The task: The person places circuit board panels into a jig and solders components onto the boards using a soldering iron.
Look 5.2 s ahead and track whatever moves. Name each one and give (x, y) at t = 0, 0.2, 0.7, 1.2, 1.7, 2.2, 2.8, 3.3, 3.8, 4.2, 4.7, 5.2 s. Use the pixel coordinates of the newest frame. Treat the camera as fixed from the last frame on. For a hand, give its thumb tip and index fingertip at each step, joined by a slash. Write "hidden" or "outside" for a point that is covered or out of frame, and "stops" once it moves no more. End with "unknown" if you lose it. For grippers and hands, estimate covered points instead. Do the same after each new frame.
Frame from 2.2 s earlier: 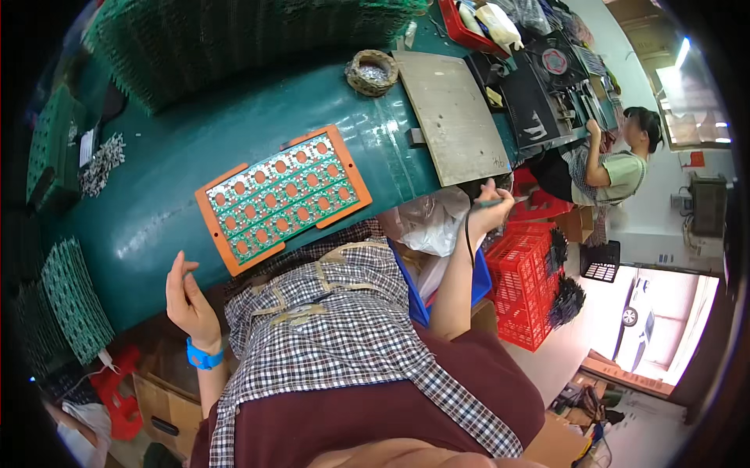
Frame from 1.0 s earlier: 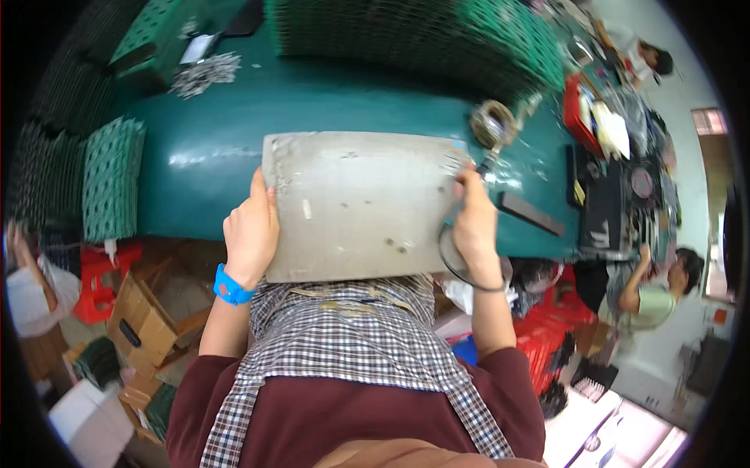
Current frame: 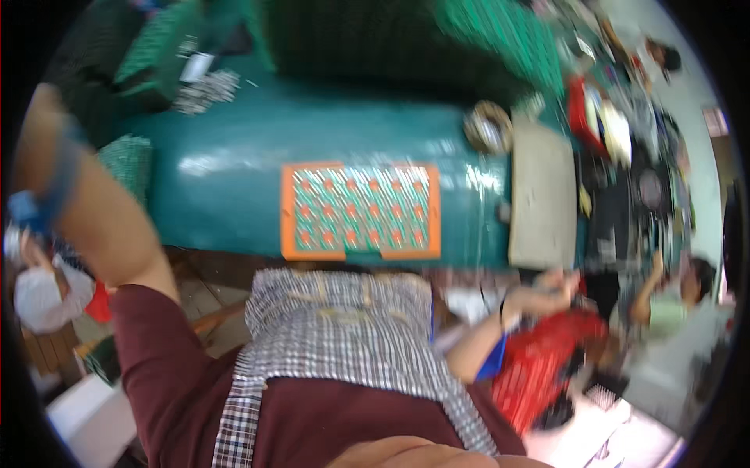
soldering iron: (562, 290) (529, 323) (488, 222) (472, 241) (464, 234) (492, 241) (454, 233) (446, 252) (488, 255) (464, 279) (463, 250) (466, 249)
thin solder wire: hidden hidden (322, 202) (328, 225) (326, 222) hidden hidden hidden hidden (406, 229) hidden hidden
left hand: (109, 95)/(104, 71) (299, 134)/(307, 127) (395, 181)/(395, 177) (406, 204)/(413, 193) (405, 204)/(410, 197) (396, 202)/(395, 193) (299, 192)/(291, 190) (289, 197)/(285, 198) (339, 49)/(328, 27) (387, 237)/(396, 227) (394, 214)/(400, 203) (397, 206)/(406, 198)
right hand: (556, 280)/(567, 287) (534, 305)/(536, 287) (482, 244)/(492, 224) (475, 238)/(476, 234) (463, 235)/(464, 228) (486, 239)/(487, 229) (445, 220)/(452, 204) (439, 238)/(447, 221) (489, 275)/(496, 253) (471, 285)/(475, 277) (462, 248)/(464, 238) (468, 245)/(473, 237)

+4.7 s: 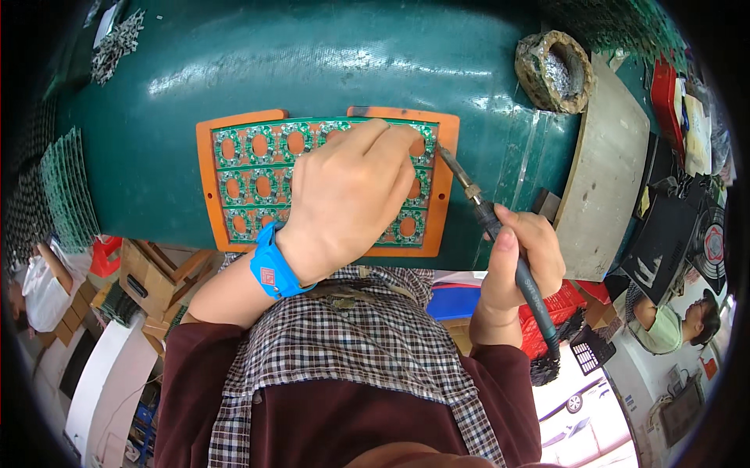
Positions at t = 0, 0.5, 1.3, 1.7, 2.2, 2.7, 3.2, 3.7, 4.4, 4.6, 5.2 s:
soldering iron: (496, 228) (501, 230) (488, 262) (481, 262) (481, 280) (480, 288) (468, 280) (484, 273) (475, 255) (483, 257) (490, 232)
thin solder wire: hidden hidden (431, 180) (430, 190) (430, 202) (424, 205) (419, 208) (419, 197) (421, 180) hidden hidden
left hand: (400, 162)/(409, 148) (405, 151)/(419, 139) (404, 194)/(419, 177) (405, 198)/(424, 177) (401, 224)/(417, 204) (395, 219)/(412, 203) (396, 221)/(408, 207) (386, 221)/(402, 204) (401, 194)/(413, 176) (399, 196)/(414, 179) (400, 159)/(409, 149)
right hand: (496, 224)/(501, 209) (504, 227)/(514, 212) (493, 263)/(499, 247) (482, 257)/(488, 244) (486, 280)/(487, 265) (488, 290)/(486, 274) (472, 279)/(473, 264) (491, 276)/(492, 261) (477, 254)/(481, 238) (486, 253)/(488, 240) (487, 227)/(490, 213)

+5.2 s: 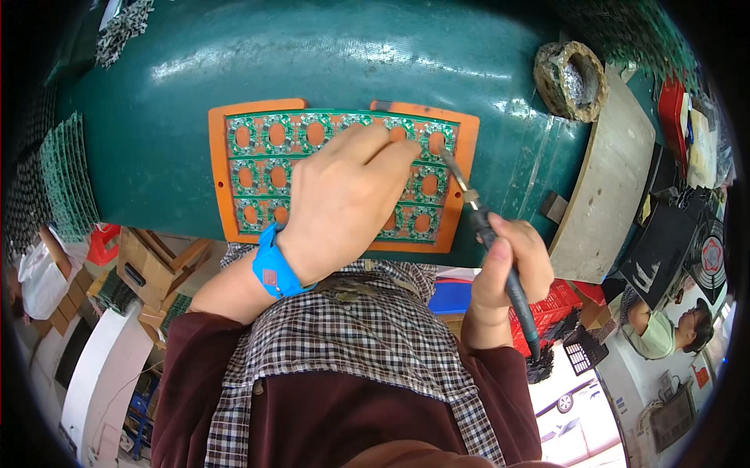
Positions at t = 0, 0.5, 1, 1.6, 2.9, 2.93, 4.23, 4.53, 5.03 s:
soldering iron: (489, 235) (466, 231) (457, 260) (459, 253) (449, 277) (454, 278) (462, 232) (466, 234) (457, 247)
thin solder wire: hidden hidden hidden hidden (399, 207) (399, 205) (401, 144) (396, 148) (387, 156)
left hand: (401, 159)/(411, 149) (398, 155)/(398, 141) (391, 189)/(394, 177) (381, 208)/(394, 194) (378, 210)/(386, 202) (378, 208)/(386, 200) (378, 159)/(390, 142) (366, 157)/(372, 139) (365, 167)/(375, 152)
right hand: (486, 231)/(489, 216) (471, 226)/(474, 210) (462, 257)/(464, 242) (461, 245)/(466, 230) (452, 273)/(454, 259) (455, 272)/(458, 258) (456, 223)/(463, 209) (467, 229)/(470, 213) (463, 247)/(463, 229)

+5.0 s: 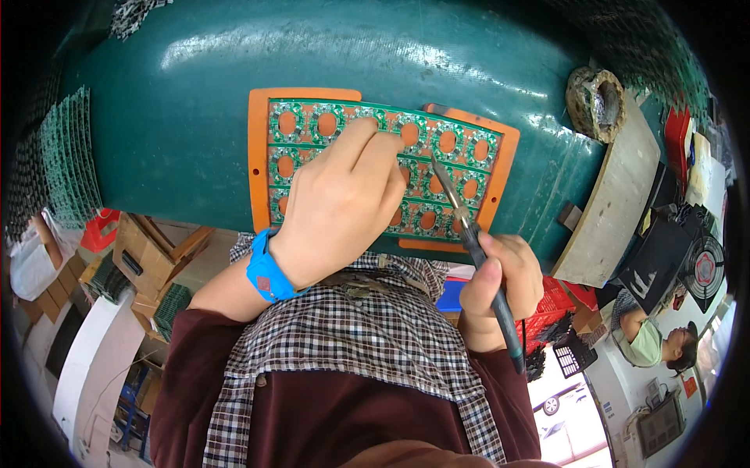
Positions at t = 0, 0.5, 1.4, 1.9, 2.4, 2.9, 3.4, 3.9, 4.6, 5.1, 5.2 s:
soldering iron: (477, 252) (464, 262) (450, 275) (463, 257) (474, 248) (476, 236) (459, 243) (449, 265) (439, 273) (453, 266) (458, 254)
thin solder wire: (412, 156) (407, 172) (399, 197) (401, 162) (405, 154) (400, 150) (396, 146) (394, 174) (382, 196) hidden hidden
left hand: (388, 165)/(401, 151) (388, 185)/(405, 173) (381, 204)/(392, 193) (381, 179)/(385, 170) (385, 170)/(392, 158) (383, 151)/(392, 136) (380, 158)/(380, 145) (376, 185)/(383, 176) (367, 201)/(372, 193) (374, 192)/(377, 188) (374, 177)/(377, 171)
right hand: (483, 252)/(484, 234) (470, 260)/(471, 246) (451, 269)/(453, 258) (465, 256)/(470, 241) (473, 246)/(477, 230) (474, 225)/(477, 210) (460, 235)/(463, 217) (452, 262)/(454, 246) (445, 271)/(444, 259) (454, 263)/(457, 249) (460, 253)/(464, 238)

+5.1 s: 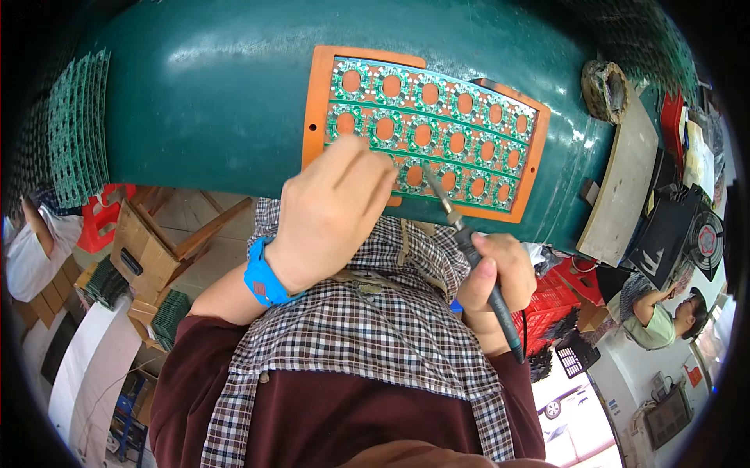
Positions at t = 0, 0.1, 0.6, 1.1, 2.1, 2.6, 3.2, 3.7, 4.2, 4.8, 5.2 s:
soldering iron: (471, 252) (476, 237) (485, 226) (477, 204) (451, 233) (459, 223) (452, 252) (466, 233) (459, 253) (444, 250) (456, 225)
thin solder wire: hidden hidden hidden hidden (391, 138) (392, 152) (393, 167) (375, 167) (372, 175) (389, 167) (382, 131)
left hand: (383, 175)/(387, 169) (383, 158)/(387, 150) (381, 149)/(388, 133) (378, 126)/(386, 110) (370, 151)/(388, 136) (384, 146)/(392, 132) (375, 177)/(387, 166) (359, 175)/(365, 164) (359, 180)/(360, 171) (366, 175)/(373, 165) (370, 143)/(370, 132)
right hand: (472, 249)/(474, 233) (478, 236)/(481, 220) (481, 221)/(483, 203) (474, 197)/(478, 178) (455, 226)/(457, 213) (454, 212)/(462, 198) (453, 246)/(454, 234) (456, 229)/(467, 207) (463, 253)/(466, 234) (442, 244)/(443, 230) (455, 218)/(457, 201)

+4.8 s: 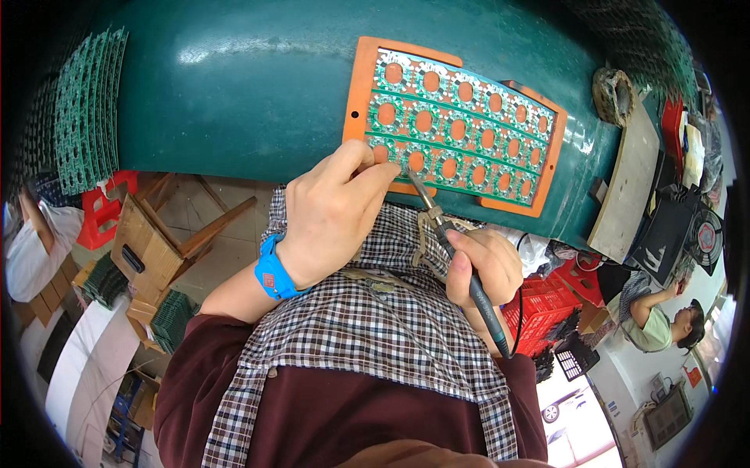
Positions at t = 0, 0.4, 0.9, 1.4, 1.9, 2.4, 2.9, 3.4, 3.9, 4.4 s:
soldering iron: (456, 252) (468, 227) (481, 223) (469, 192) (457, 187) (450, 224) (445, 248) (440, 243) (456, 226) (447, 217)
thin solder wire: (402, 170) (396, 134) (402, 119) (407, 103) (395, 100) (391, 135) (385, 163) (369, 157) (359, 139) (379, 130)
left hand: (378, 177)/(386, 167) (384, 145)/(384, 134) (383, 139)/(387, 130) (388, 117)/(390, 108) (382, 110)/(380, 100) (375, 145)/(381, 134) (366, 171)/(374, 163) (357, 166)/(356, 157) (359, 146)/(359, 136) (364, 135)/(363, 128)
right hand: (454, 246)/(454, 232) (468, 220)/(469, 204) (472, 215)/(476, 200) (461, 188)/(466, 172) (450, 183)/(453, 164) (444, 217)/(444, 199) (446, 246)/(444, 231) (439, 237)/(438, 224) (451, 225)/(453, 207) (442, 207)/(446, 190)

